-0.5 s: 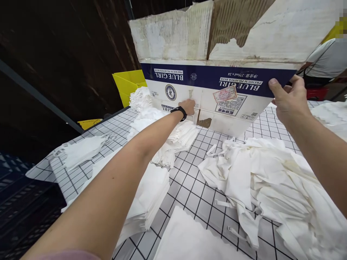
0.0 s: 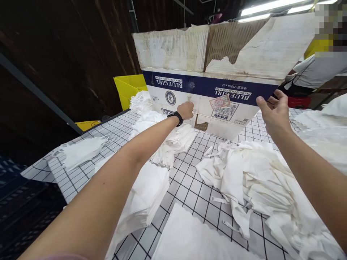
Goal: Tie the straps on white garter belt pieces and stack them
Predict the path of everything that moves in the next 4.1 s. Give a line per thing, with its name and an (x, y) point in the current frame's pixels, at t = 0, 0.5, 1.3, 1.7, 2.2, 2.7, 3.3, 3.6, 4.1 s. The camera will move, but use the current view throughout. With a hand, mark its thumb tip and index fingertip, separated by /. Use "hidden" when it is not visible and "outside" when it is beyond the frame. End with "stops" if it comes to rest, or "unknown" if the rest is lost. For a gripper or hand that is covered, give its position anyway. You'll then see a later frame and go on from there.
flattened Blue Girl cardboard box: (204, 79) (171, 186) stops
white garter belt piece with straps: (198, 240) (198, 240) outside outside outside outside outside outside outside
left hand: (188, 114)/(191, 110) (205, 137)/(209, 139) outside outside outside outside outside outside outside

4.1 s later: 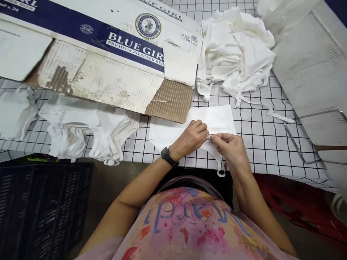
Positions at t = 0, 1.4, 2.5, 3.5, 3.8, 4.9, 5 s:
white garter belt piece with straps: (191, 129) (191, 130) (199, 133) (193, 136) (193, 138) (195, 135) (195, 134)
left hand: (209, 133)/(206, 138) (209, 134)/(204, 141) (168, 146)/(169, 138) (173, 160)/(173, 141) (173, 160)/(173, 141) (163, 149)/(168, 141) (165, 147)/(169, 139)
right hand: (209, 135)/(210, 140) (213, 134)/(213, 139) (177, 180)/(174, 168) (204, 236)/(196, 215) (220, 236)/(210, 229) (190, 188)/(191, 182) (185, 182)/(186, 175)

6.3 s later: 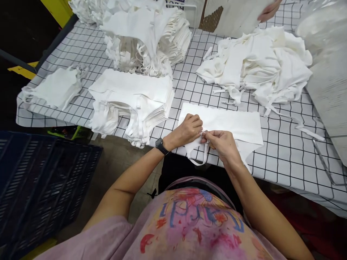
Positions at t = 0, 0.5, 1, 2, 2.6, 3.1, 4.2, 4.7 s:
left hand: (203, 130)/(199, 134) (202, 129)/(197, 134) (201, 131)/(195, 134) (202, 129)/(198, 134) (202, 129)/(198, 135) (200, 133)/(194, 136) (191, 135)/(202, 131) (195, 135)/(204, 132)
right hand: (201, 132)/(202, 138) (202, 134)/(204, 140) (200, 130)/(204, 140) (201, 131)/(204, 139) (200, 130)/(203, 137) (200, 131)/(202, 141) (250, 152)/(240, 153) unknown

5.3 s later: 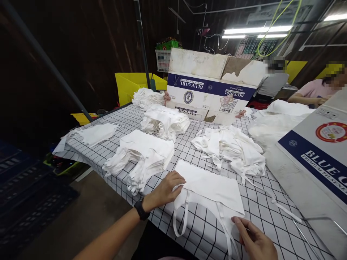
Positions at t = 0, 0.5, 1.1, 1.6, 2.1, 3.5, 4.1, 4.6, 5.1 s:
white garter belt piece with straps: (207, 192) (208, 193) (203, 188) (206, 190) (207, 191) (206, 194) (184, 203) (125, 176) (141, 156)
left hand: (181, 185)/(187, 185) (179, 187)/(185, 185) (193, 197)/(201, 183) (195, 192)/(199, 176) (182, 171)/(184, 163) (174, 172)/(179, 167) (141, 175)/(148, 172) (72, 144)/(66, 136) (111, 138)/(111, 135)
right hand: (236, 216)/(235, 223) (244, 221)/(243, 222) (215, 205)/(223, 191) (226, 193)/(231, 182) (238, 187)/(239, 186) unknown

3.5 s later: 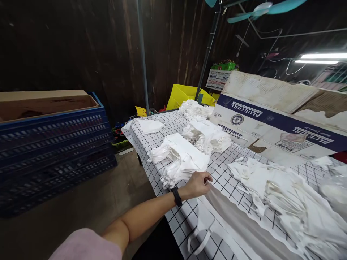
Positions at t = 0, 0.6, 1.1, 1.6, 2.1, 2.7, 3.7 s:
white garter belt piece with straps: (241, 231) (223, 222) (176, 167) (180, 157) (180, 155) (180, 140) (178, 150)
left hand: (207, 187)/(213, 184) (186, 174)/(192, 174) (150, 129)/(150, 123) (163, 133)/(164, 131) (155, 128)/(158, 126) (152, 111)/(150, 111) (162, 124)/(164, 123)

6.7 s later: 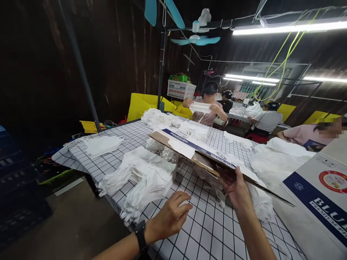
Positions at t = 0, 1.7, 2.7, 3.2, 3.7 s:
flattened Blue Girl cardboard box: (209, 159) (219, 119) hidden hidden (196, 115)
left hand: (184, 212)/(194, 209) (201, 216)/(201, 216) (205, 216)/(201, 216) (206, 217)/(200, 218) (208, 220)/(202, 220)
right hand: (235, 165)/(227, 164) (237, 120)/(250, 113) unknown

